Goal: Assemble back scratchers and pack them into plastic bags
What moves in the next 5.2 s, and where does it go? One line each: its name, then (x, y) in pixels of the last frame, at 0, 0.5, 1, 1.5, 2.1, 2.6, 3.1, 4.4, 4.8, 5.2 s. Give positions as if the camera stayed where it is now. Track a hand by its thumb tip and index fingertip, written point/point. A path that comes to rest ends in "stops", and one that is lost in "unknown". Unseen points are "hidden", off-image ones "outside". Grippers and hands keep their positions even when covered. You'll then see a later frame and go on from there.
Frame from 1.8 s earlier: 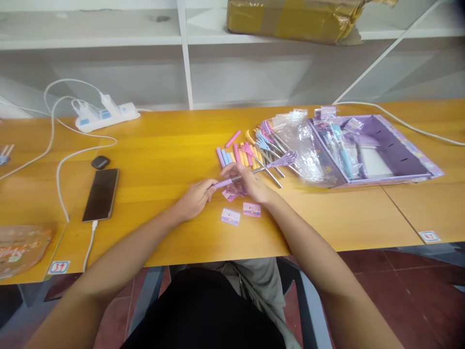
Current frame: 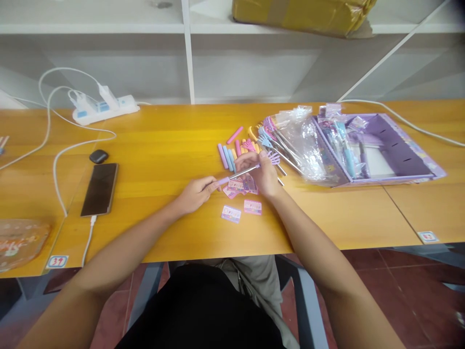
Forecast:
purple telescopic back scratcher: (240, 174) (238, 175) (235, 177) (234, 178) (234, 180) (228, 169) (227, 171) (250, 212) (250, 216) (255, 219)
left hand: (221, 182)/(218, 192) (221, 182)/(218, 192) (221, 183)/(219, 192) (220, 184)/(219, 192) (222, 185)/(219, 193) (218, 179)/(214, 187) (216, 179)/(215, 182) (135, 208)/(140, 202) (140, 212)/(147, 203) (143, 216)/(151, 208)
right hand: (268, 147)/(236, 164) (261, 150)/(233, 169) (258, 154)/(229, 172) (254, 158)/(228, 177) (250, 161)/(228, 181) (253, 165)/(233, 152) (239, 160)/(229, 147) (372, 224)/(351, 216) (359, 230)/(353, 219) (371, 231)/(363, 228)

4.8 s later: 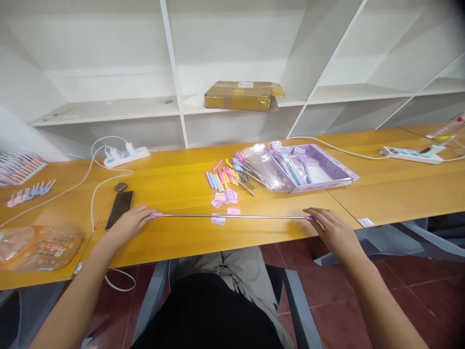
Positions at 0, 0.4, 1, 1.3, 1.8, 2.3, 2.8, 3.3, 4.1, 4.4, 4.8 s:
purple telescopic back scratcher: (231, 216) (235, 218) (220, 221) (220, 223) (221, 225) (233, 215) (238, 225) (239, 226) (222, 226) stops
left hand: (155, 217)/(158, 215) (157, 220)/(161, 218) (209, 223)/(209, 222) (210, 225)/(206, 227) (209, 226)/(204, 228) (157, 221)/(158, 221) (160, 229)/(164, 228) (163, 232)/(170, 231) (209, 232)/(213, 230) (211, 233)/(213, 230) (206, 231)/(208, 228)
right hand: (309, 220)/(304, 213) (314, 218)/(311, 217) (231, 221)/(231, 224) (231, 222)/(233, 225) (231, 224)/(233, 226) (304, 215)/(302, 216) (312, 224)/(310, 222) (311, 221)/(308, 222) (237, 223)/(232, 223) (237, 223)/(232, 223) (238, 223)/(235, 225)

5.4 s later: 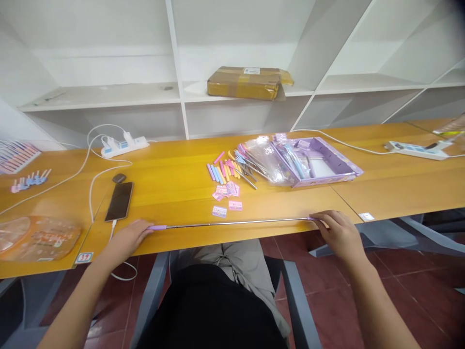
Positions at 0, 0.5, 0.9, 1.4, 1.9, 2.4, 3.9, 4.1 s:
purple telescopic back scratcher: (235, 223) (235, 210) (221, 184) (202, 170) (205, 176) (204, 176) hidden (204, 177)
clear plastic bag: hidden hidden hidden hidden hidden hidden (235, 162) (213, 170)
left hand: (153, 228)/(155, 228) (187, 219)/(190, 215) (213, 193)/(211, 197) (199, 180)/(200, 187) stops
right hand: (314, 218)/(310, 217) (282, 210)/(273, 208) (234, 175)/(229, 175) (247, 167)/(244, 168) (246, 168)/(243, 169) (257, 164)/(253, 164) (232, 164)/(234, 172) (210, 184)/(212, 184)

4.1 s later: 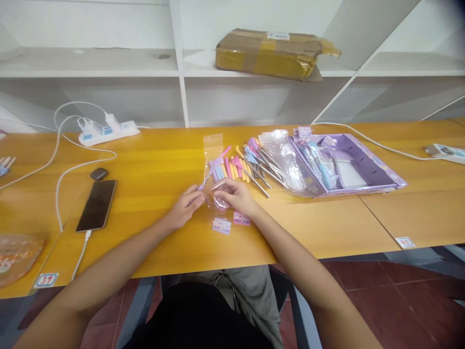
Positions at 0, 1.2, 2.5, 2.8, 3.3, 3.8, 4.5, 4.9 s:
purple telescopic back scratcher: (204, 181) (216, 201) (213, 197) (202, 184) (193, 187) (191, 181) (188, 178) (193, 177)
clear plastic bag: (216, 173) (179, 172) (192, 184) (178, 171) (176, 176) (185, 174) (181, 169) (188, 170)
left hand: (206, 197)/(208, 204) (183, 177)/(181, 184) (202, 191)/(199, 192) (179, 173)/(178, 179) (194, 186)/(194, 191) (209, 199)/(207, 201) (209, 198)/(205, 202) (214, 211)/(207, 211)
right hand: (212, 194)/(214, 191) (218, 203)/(219, 213) (215, 201)/(210, 199) (228, 197)/(215, 188) (217, 212)/(217, 199) (207, 211)/(208, 198) (211, 206)/(211, 205) (209, 205)/(212, 205)

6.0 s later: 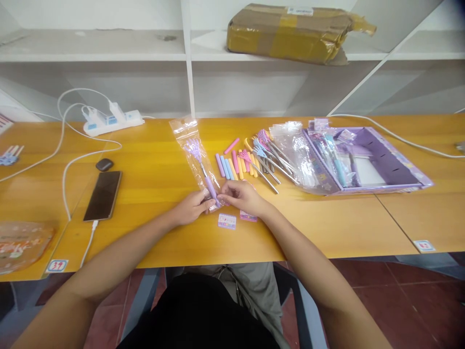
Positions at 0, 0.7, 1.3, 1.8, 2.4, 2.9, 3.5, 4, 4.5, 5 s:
purple telescopic back scratcher: (204, 174) (212, 179) (204, 212) (192, 223) (190, 234) (191, 237) (190, 239) (191, 242) stops
clear plastic bag: (198, 163) (211, 170) (204, 212) (192, 223) (190, 236) (190, 238) (190, 240) (190, 244) stops
pink paper label card: hidden hidden hidden (233, 190) (233, 190) (232, 191) (232, 193) (208, 172) (209, 178) (207, 179)
left hand: (216, 201)/(214, 204) (211, 207)/(213, 213) (211, 191)/(210, 195) (203, 178)/(206, 184) (203, 178)/(200, 186) (200, 175)/(199, 182) (200, 175)/(202, 184) (201, 177)/(204, 182) (210, 185)/(210, 181) (211, 188)/(211, 183)
right hand: (217, 197)/(225, 198) (221, 193)/(220, 187) (218, 203)/(217, 203) (229, 200)/(228, 184) (233, 199)/(239, 189) (232, 201)/(236, 190) (231, 193)/(238, 185) (208, 171)/(215, 167) (212, 176)/(216, 170) (215, 176)/(212, 172)

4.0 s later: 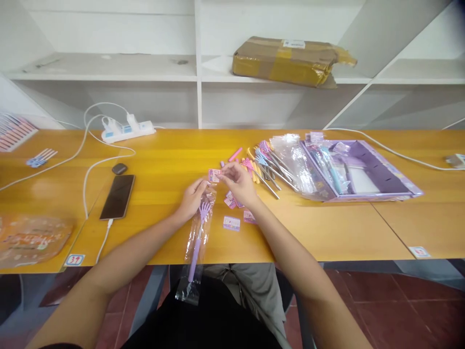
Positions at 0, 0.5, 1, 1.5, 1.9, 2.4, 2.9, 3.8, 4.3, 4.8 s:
purple telescopic back scratcher: (199, 239) (200, 240) (200, 241) (202, 241) (203, 240) (203, 241) (205, 241) (209, 238) stops
clear plastic bag: (198, 241) (198, 242) (199, 243) (201, 243) (202, 241) (203, 241) (205, 241) (209, 238) stops
pink paper label card: (216, 175) (216, 182) (214, 182) (215, 185) (215, 184) (215, 188) (217, 189) (220, 189) (217, 186) (213, 186)
left hand: (209, 180)/(211, 185) (217, 188)/(216, 185) (218, 191)/(217, 187) (220, 192)/(217, 189) (220, 192)/(218, 188) (220, 192)/(217, 191) (221, 195)/(212, 175) (222, 199)/(220, 181) (221, 194)/(215, 185) (217, 188)/(215, 184)
right hand: (216, 174)/(221, 172) (219, 180)/(222, 174) (221, 179)/(219, 176) (219, 182)/(218, 175) (223, 180)/(220, 178) (220, 186)/(214, 185) (222, 179)/(222, 173) (226, 175)/(225, 171) (221, 183)/(219, 175) (215, 187)/(214, 180)

